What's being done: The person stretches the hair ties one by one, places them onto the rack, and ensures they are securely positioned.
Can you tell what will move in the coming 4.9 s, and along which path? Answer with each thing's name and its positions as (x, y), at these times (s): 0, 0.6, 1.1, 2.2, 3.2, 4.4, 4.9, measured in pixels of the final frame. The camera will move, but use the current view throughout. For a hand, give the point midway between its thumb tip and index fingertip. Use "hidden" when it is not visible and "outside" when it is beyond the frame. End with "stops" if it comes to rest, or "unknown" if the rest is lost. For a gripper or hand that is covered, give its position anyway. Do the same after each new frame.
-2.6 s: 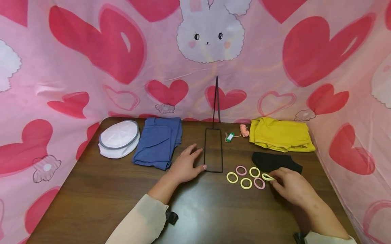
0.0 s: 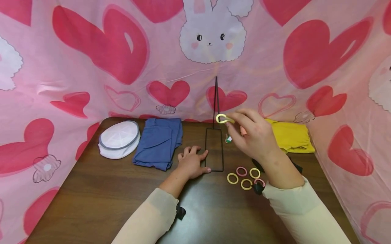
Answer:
yellow hair tie: (223, 119) (219, 107) (219, 98) (216, 83) stops
right hand: (227, 119) (224, 108) (224, 99) (227, 95) (237, 144) (242, 172) (242, 171)

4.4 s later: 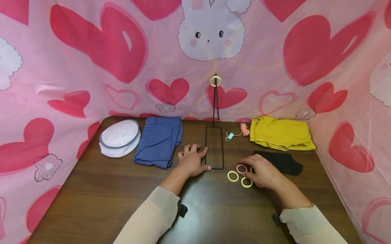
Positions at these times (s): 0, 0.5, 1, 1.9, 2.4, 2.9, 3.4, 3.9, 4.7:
pink hair tie: (242, 169) (240, 167) (238, 161) (230, 146) (225, 136) (221, 125) (219, 119) (218, 107) (217, 91)
right hand: (242, 170) (242, 169) (240, 163) (231, 148) (227, 137) (224, 125) (224, 119) (222, 108) (219, 91)

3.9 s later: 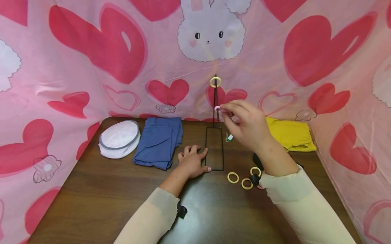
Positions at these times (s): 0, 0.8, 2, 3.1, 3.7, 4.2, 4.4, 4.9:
pink hair tie: (218, 108) (217, 91) (215, 84) stops
right hand: (222, 110) (219, 92) (225, 98) (231, 145) (229, 167) (230, 177) stops

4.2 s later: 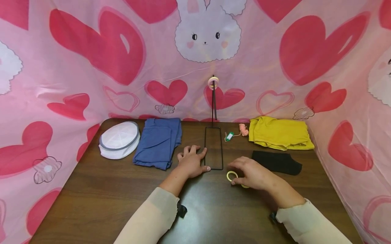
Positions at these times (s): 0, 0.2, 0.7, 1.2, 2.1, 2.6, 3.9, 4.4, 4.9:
yellow hair tie: (232, 176) (232, 176) (232, 176) (230, 173) (221, 156) (218, 142) (216, 114) (215, 103) (215, 93)
right hand: (230, 177) (231, 179) (232, 178) (229, 176) (222, 159) (219, 145) (219, 115) (217, 105) (217, 95)

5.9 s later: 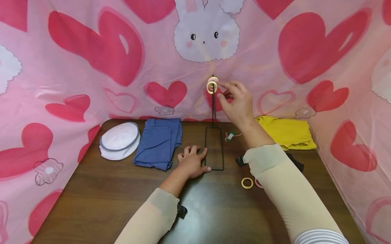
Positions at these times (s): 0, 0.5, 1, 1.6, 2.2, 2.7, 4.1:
right hand: (220, 89) (221, 105) (227, 125) (233, 144) (239, 169) (244, 181) (244, 181)

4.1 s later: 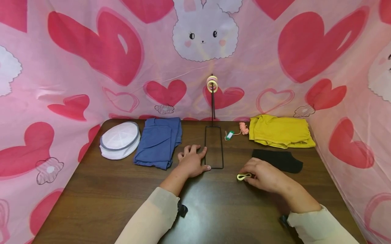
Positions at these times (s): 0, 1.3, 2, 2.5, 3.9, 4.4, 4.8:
yellow hair tie: (243, 177) (229, 153) (222, 131) (219, 122) (216, 103) (214, 94) (214, 88)
right hand: (243, 179) (229, 156) (223, 133) (221, 123) (218, 105) (216, 94) (215, 89)

